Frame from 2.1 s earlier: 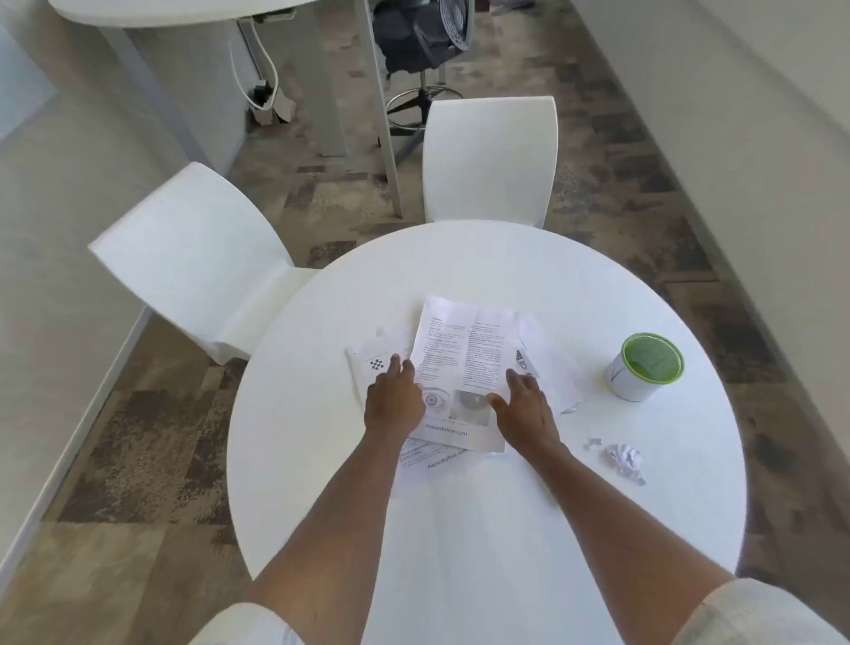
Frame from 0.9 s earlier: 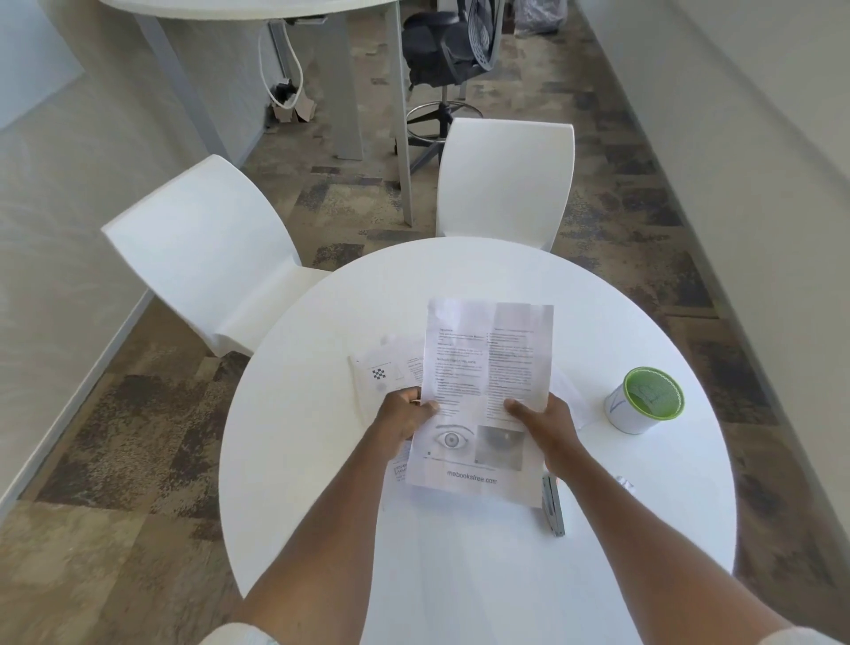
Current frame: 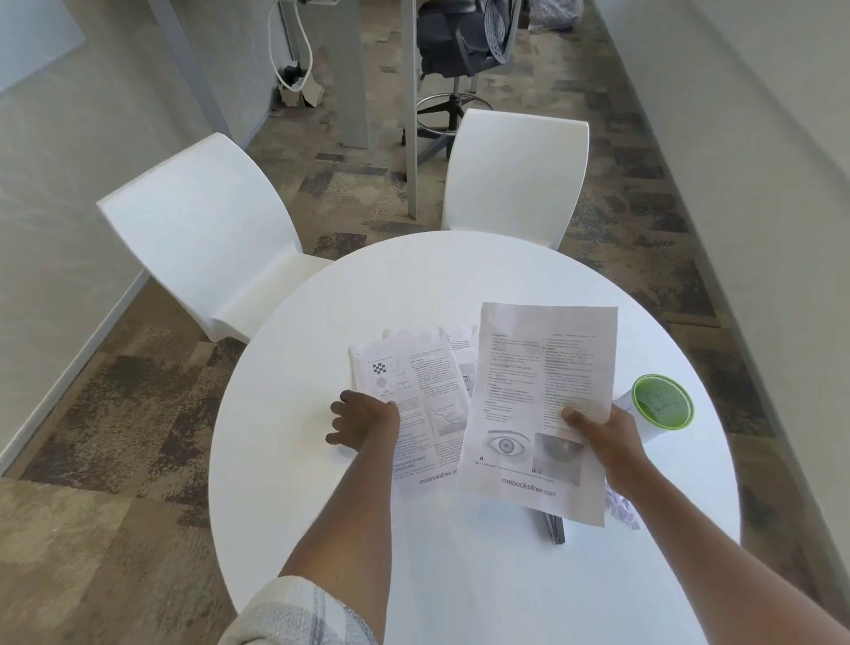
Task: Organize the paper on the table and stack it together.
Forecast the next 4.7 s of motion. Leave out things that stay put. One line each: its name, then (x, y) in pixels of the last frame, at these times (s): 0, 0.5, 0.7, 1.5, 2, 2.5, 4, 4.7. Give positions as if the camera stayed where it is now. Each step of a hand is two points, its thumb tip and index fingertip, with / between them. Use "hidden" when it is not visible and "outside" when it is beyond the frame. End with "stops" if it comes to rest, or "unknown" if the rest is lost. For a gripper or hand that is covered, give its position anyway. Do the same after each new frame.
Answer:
printed sheet with eye pictures: (541, 408) (529, 410) (503, 412) (455, 415) (462, 435) (545, 409) (539, 436) (532, 416)
printed sheet with checkered figure: (416, 403) (415, 422) (401, 415) hidden hidden hidden hidden hidden
printed sheet with diagram: (465, 364) hidden hidden hidden hidden (448, 403) (463, 409) (456, 377)
left hand: (390, 407)/(357, 411) (365, 410)/(360, 403) (378, 399)/(380, 405) (417, 394)/(419, 378) (425, 401)/(425, 388) (413, 407)/(405, 390) (478, 378)/(463, 350) (463, 354)/(466, 352)
right hand: (563, 415)/(565, 405) (553, 415)/(553, 405) (528, 415)/(528, 405) (487, 401)/(488, 397) (502, 414)/(497, 405) (579, 407)/(580, 391) (573, 436)/(574, 421) (564, 418)/(564, 405)

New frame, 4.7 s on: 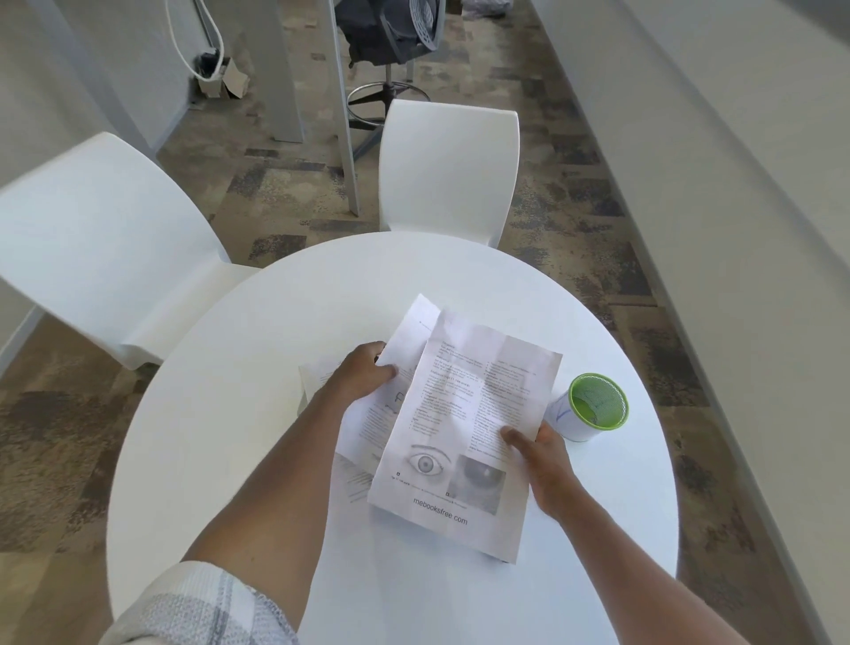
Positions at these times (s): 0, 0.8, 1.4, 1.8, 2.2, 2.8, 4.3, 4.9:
printed sheet with eye pictures: (467, 431) (406, 446) (403, 452) (415, 439) (439, 435) (475, 437) (333, 474) (371, 470)
left hand: (393, 370)/(396, 366) (371, 425)/(375, 403) (361, 421)/(364, 403) (367, 403)/(373, 388) (341, 396)/(352, 402) (352, 439)/(307, 440) (294, 471)/(303, 450) (337, 439)/(345, 435)
right hand: (500, 431)/(500, 415) (446, 443)/(446, 430) (432, 445)/(435, 425) (454, 424)/(464, 413) (471, 426)/(468, 410) (508, 428)/(504, 418) (366, 461)/(375, 441) (405, 467)/(406, 446)

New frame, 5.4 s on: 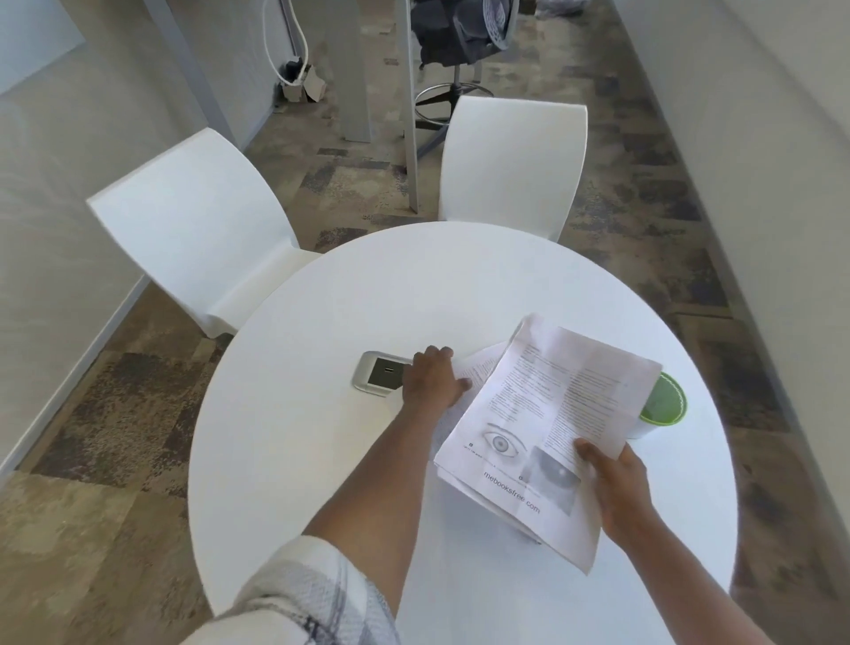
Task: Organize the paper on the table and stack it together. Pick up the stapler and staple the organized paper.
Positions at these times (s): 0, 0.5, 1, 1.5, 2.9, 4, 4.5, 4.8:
printed sheet with eye pictures: (547, 435) (557, 442) (497, 418) (422, 419) (416, 369) (416, 371) (411, 389) (410, 378)
printed text sheet: (475, 375) (488, 377) (435, 356) hidden hidden hidden hidden hidden
left hand: (469, 379)/(447, 358) (479, 378)/(457, 367) (427, 353)/(435, 361) (380, 372)/(389, 375) (369, 359)/(366, 349) (360, 325)/(356, 312) (369, 365)/(362, 347) (358, 363)/(356, 359)
right hand: (579, 447)/(580, 430) (587, 449)/(590, 435) (524, 426)/(528, 413) (449, 419)/(451, 402) (457, 385)/(459, 380) (459, 356)/(464, 357) (451, 388)/(455, 382) (453, 392)/(455, 399)

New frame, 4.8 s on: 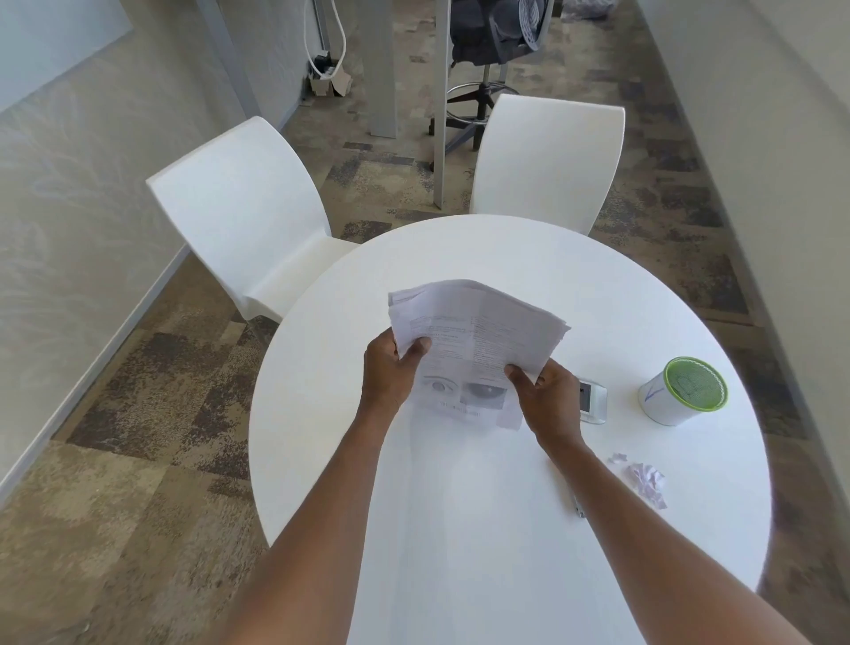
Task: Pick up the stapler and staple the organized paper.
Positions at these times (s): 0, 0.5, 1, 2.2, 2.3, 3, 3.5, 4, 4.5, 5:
printed sheet with eye pictures: (471, 354) (473, 358) (472, 352) (471, 354) (474, 350) (438, 291) (478, 314) (484, 330) (476, 354) (469, 381)
left hand: (424, 338)/(421, 334) (432, 368)/(426, 361) (432, 376)/(420, 371) (438, 374)/(429, 381) (437, 373)/(428, 379) (447, 349)/(444, 340) (418, 334)/(411, 318) (405, 341)/(404, 323) (408, 378)/(410, 374) (406, 405)/(410, 405)
right hand: (512, 368)/(514, 375) (498, 386)/(508, 400) (491, 389)/(504, 396) (495, 398)/(506, 419) (497, 399)/(506, 420) (489, 368)/(488, 362) (526, 375)/(528, 369) (547, 373)/(547, 375) (530, 403)/(535, 417) (529, 427)/(538, 450)

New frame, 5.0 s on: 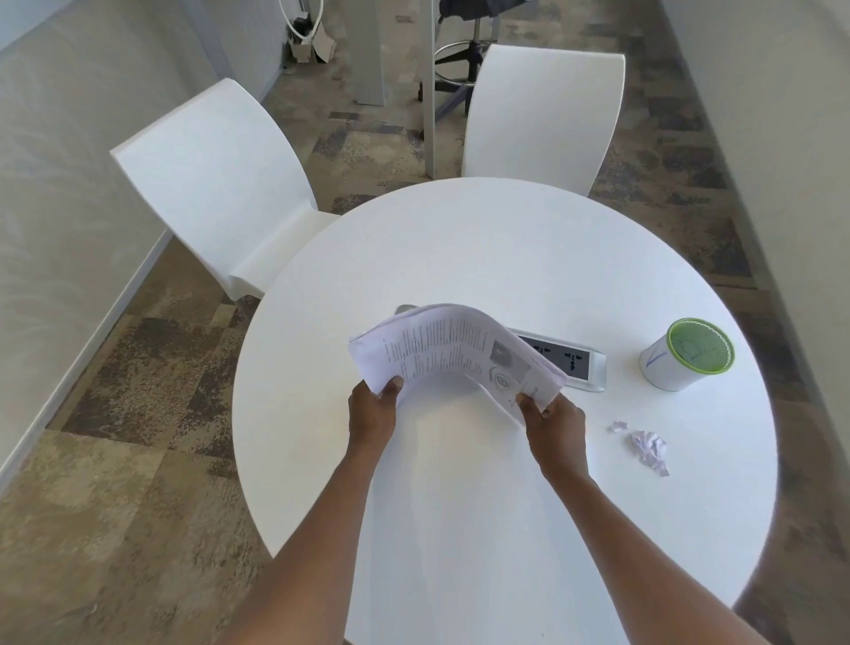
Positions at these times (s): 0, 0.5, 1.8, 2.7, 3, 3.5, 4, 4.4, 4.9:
printed sheet with eye pictures: (460, 351) (465, 340) (498, 322) (518, 322) (570, 288) (598, 287) (615, 299) (596, 318) (557, 344)
metal stapler with orange tips: (577, 448) (577, 448) (577, 448) (577, 448) (577, 448) (586, 450) (559, 432) (472, 401) (423, 343)
left hand: (394, 379)/(399, 379) (395, 368)/(396, 366) (406, 261)/(400, 255) (470, 281)/(474, 284) (452, 337)/(464, 347) (604, 447)/(548, 439) (553, 435)/(532, 427) (471, 398)/(468, 399) (425, 322)/(435, 332)
right hand: (524, 397)/(534, 420) (533, 386)/(536, 396) (538, 301)/(541, 296) (555, 302)/(551, 293) (611, 271)/(610, 272) (639, 276)/(640, 272) (654, 285)/(657, 281) (634, 302)/(633, 294) (583, 323)/(579, 315)

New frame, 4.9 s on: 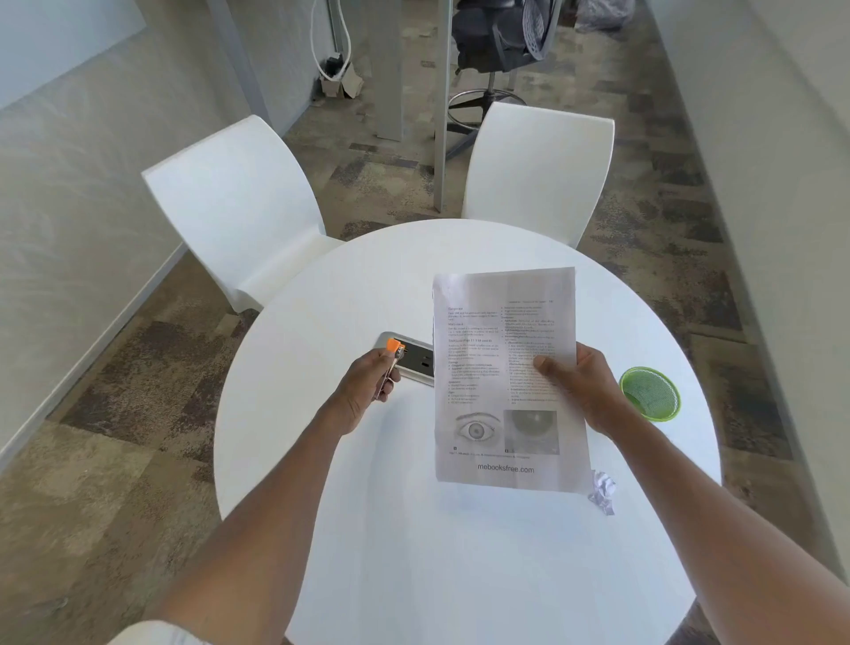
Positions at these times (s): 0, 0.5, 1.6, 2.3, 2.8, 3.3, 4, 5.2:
printed sheet with eye pictures: (510, 380) (481, 392) (490, 397) (496, 399) (496, 400) (497, 404) (504, 409) (514, 410)
metal stapler with orange tips: (388, 368) (376, 338) (382, 338) (392, 330) (391, 331) (394, 333) (398, 337) (397, 348)
left hand: (393, 350)/(403, 360) (383, 316)/(399, 337) (401, 320)/(398, 342) (407, 319)/(409, 337) (408, 320)/(410, 338) (409, 324)/(411, 341) (413, 329)/(415, 345) (411, 325)/(422, 345)
right hand: (533, 363)/(532, 355) (503, 370)/(501, 363) (508, 371)/(508, 363) (515, 375)/(513, 366) (517, 376)/(513, 367) (520, 378)/(514, 370) (524, 384)/(521, 374) (536, 383)/(529, 373)

